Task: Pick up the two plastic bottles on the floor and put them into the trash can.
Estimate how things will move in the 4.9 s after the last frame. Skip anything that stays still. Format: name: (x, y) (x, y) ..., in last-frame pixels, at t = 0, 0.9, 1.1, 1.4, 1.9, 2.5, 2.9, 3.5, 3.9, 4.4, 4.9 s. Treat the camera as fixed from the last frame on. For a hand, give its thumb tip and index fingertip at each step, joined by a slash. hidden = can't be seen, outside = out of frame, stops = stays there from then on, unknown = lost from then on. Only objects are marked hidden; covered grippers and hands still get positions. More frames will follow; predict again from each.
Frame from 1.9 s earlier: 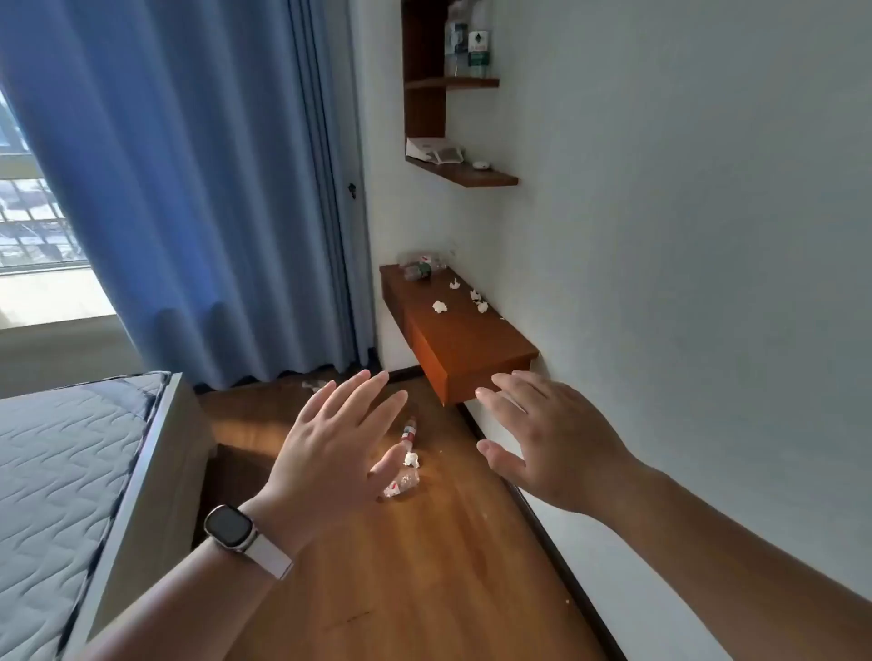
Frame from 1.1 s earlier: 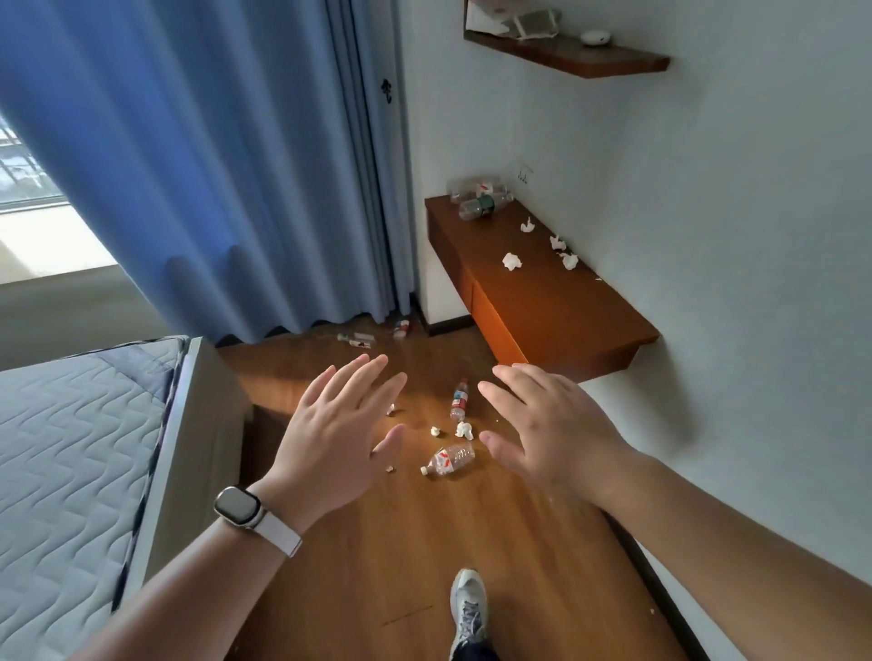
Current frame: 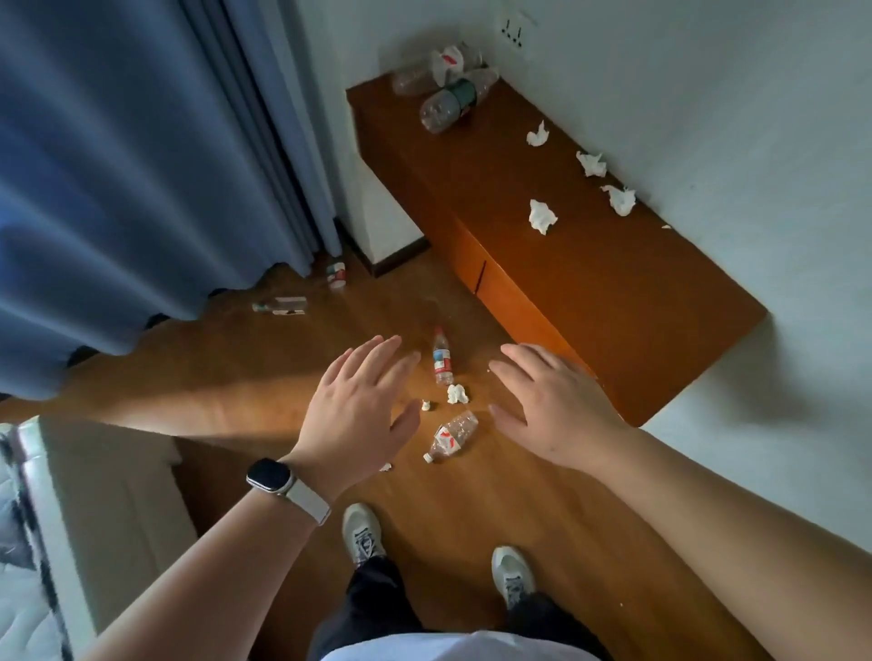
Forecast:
plastic bottle with red cap: (441, 358) (441, 358) (441, 358) (443, 359) (437, 363) (402, 326) (390, 284) (512, 353) outside outside hidden
plastic bottle with white cap: (451, 436) (451, 436) (451, 436) (449, 438) (452, 426) (463, 384) (475, 349) (613, 491) outside hidden hidden
left hand: (416, 399)/(412, 358) (426, 390)/(422, 381) (437, 384)/(428, 375) (454, 366)/(436, 362) (442, 381)/(434, 373) (412, 354)/(403, 344) (401, 322)/(386, 304) (492, 411)/(494, 365) outside/(755, 643) outside unknown
right hand: (490, 401)/(492, 364) (451, 435)/(450, 415) (459, 457)/(451, 427) (459, 452)/(450, 429) (463, 432)/(460, 422) (475, 399)/(478, 391) (478, 364)/(491, 373) (608, 506)/(629, 501) outside unknown

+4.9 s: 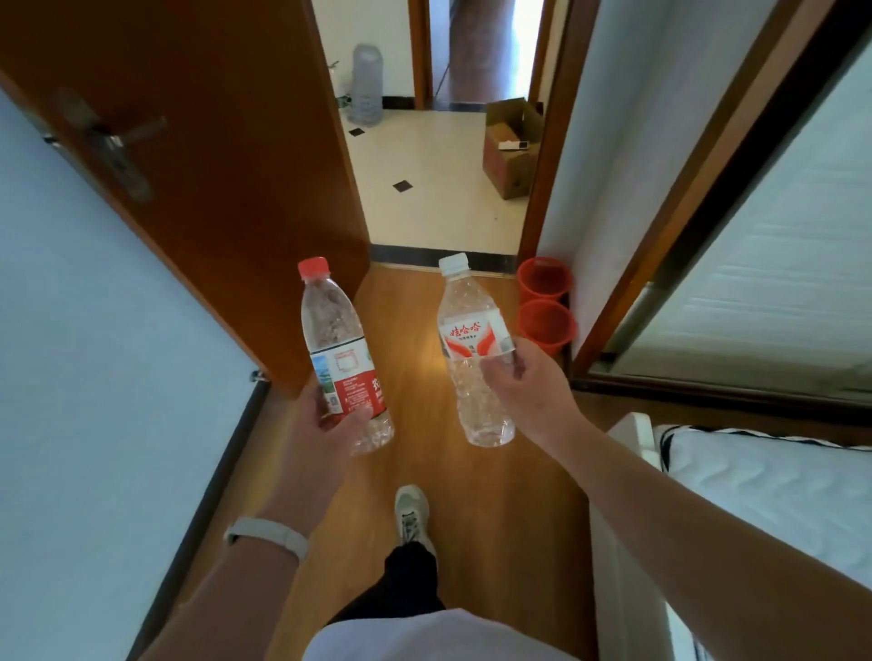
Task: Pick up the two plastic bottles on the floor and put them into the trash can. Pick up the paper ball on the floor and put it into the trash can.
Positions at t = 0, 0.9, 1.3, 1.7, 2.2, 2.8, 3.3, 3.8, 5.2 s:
plastic bottle with red cap: (343, 358) (467, 192) (524, 174) (553, 172) (552, 236) (554, 293) (547, 294) (547, 294) hidden
plastic bottle with white cap: (476, 352) (559, 206) (589, 192) (604, 181) (580, 230) (562, 292) (566, 262) (566, 262) hidden
left hand: (370, 399)/(350, 371) (473, 228)/(465, 214) (523, 197)/(515, 193) (545, 193)/(546, 184) (538, 248)/(542, 242) (544, 301)/(548, 294) (541, 269)/(553, 267) (548, 198)/(566, 197) (500, 449)/(535, 489)
right hand: (477, 357)/(483, 346) (561, 219)/(570, 223) (587, 206)/(596, 212) (600, 198)/(607, 202) (574, 246)/(577, 249) (559, 303)/(565, 306) (558, 277)/(568, 286) (561, 195)/(579, 215) (447, 458)/(470, 542)

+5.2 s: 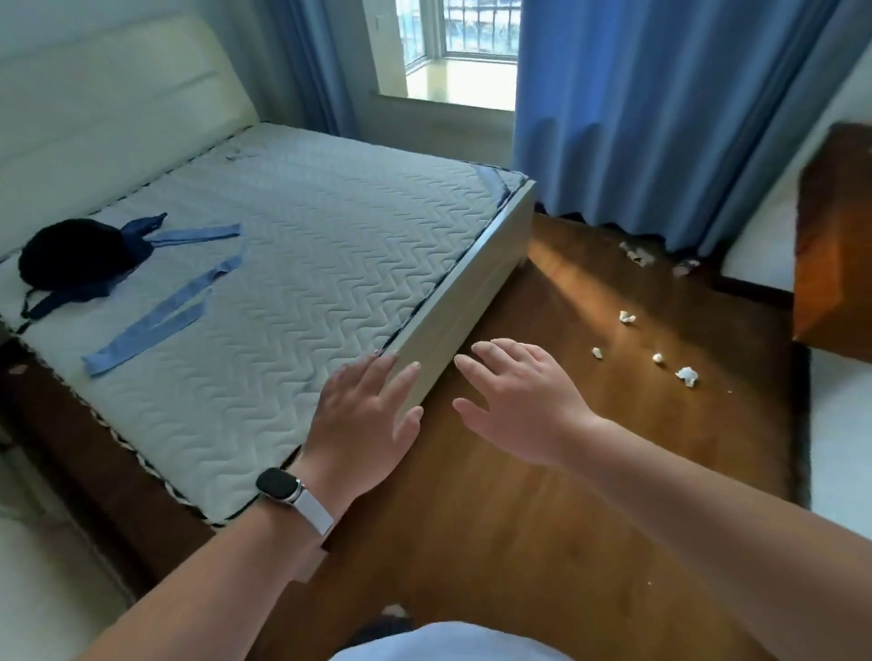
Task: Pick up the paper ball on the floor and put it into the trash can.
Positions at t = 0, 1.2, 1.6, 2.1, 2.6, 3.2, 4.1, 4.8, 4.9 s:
large crumpled white paper ball: (687, 376) (687, 376) (687, 376) (687, 376) (687, 376) (687, 376) (693, 377) (717, 304) (730, 286)
small oblong white paper wad: (597, 353) (597, 353) (597, 353) (597, 353) (597, 353) (597, 353) (607, 367) (678, 295) (690, 280)
left hand: (414, 415)/(409, 369) (568, 225)/(582, 206) (653, 191)/(662, 178) (686, 196)/(695, 187) (670, 252)/(678, 247) (634, 339)/(638, 330) (607, 367)/(609, 361) (681, 294)/(682, 292) (693, 278)/(694, 276)
right hand: (457, 401)/(463, 360) (618, 230)/(640, 225) (701, 205)/(713, 207) (741, 203)/(750, 204) (724, 256)/(733, 259) (691, 353)/(698, 352) (692, 380)/(692, 377) (716, 305)/(716, 303) (728, 286)/(728, 284)

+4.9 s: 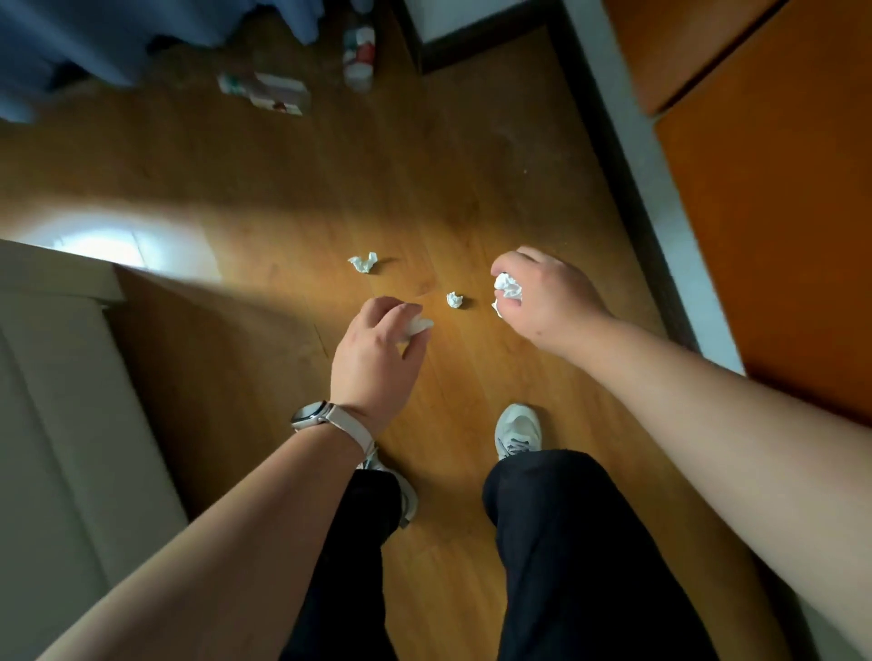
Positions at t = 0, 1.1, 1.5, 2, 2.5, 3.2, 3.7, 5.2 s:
large crumpled white paper ball: (507, 289) hidden hidden hidden hidden hidden outside outside
small oblong white paper wad: (418, 326) hidden hidden hidden hidden hidden outside outside

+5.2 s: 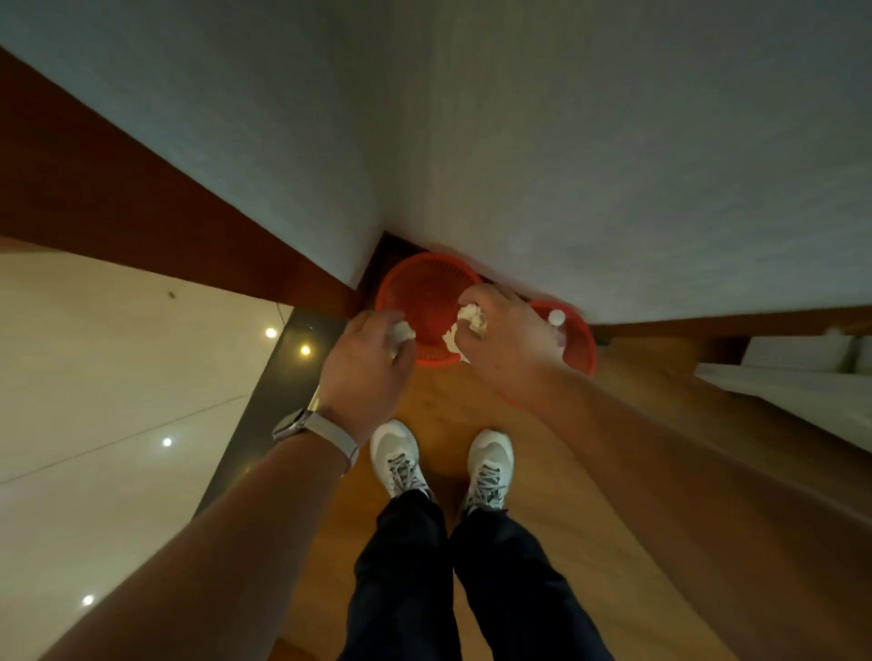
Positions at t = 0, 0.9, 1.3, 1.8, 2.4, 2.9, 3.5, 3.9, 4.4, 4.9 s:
large crumpled white paper ball: (466, 324) (430, 346) (430, 346) (430, 346) hidden hidden hidden hidden hidden hidden
left hand: (409, 341)/(403, 316) (418, 351)/(412, 311) (479, 366)/(483, 295) unknown
right hand: (460, 321)/(458, 300) (463, 340)/(471, 308) (569, 367)/(580, 291) unknown

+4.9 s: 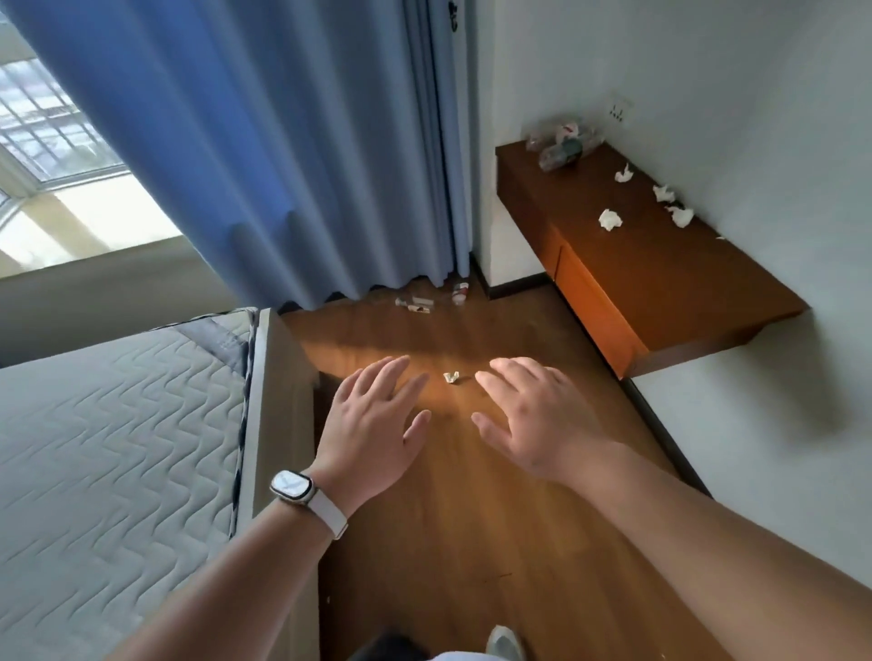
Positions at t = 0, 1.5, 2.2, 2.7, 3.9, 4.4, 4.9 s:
curled white paper wad: (451, 377) (451, 377) (451, 377) (461, 382) (488, 251) (482, 207) (479, 218)
small round white paper ball: (503, 400) (503, 400) (503, 400) (502, 402) (531, 257) (516, 217) (509, 234)
left hand: (424, 414)/(421, 377) (454, 311)/(460, 300) (462, 375)/(463, 365) (459, 384)/(459, 382) (493, 254)/(495, 251) (488, 212)/(492, 205) (486, 228)/(494, 220)
right hand: (478, 411)/(484, 377) (481, 317)/(491, 316) (499, 392)/(507, 384) (501, 403)/(503, 399) (526, 262)/(530, 255) (508, 223)/(516, 211) (502, 243)/(510, 231)

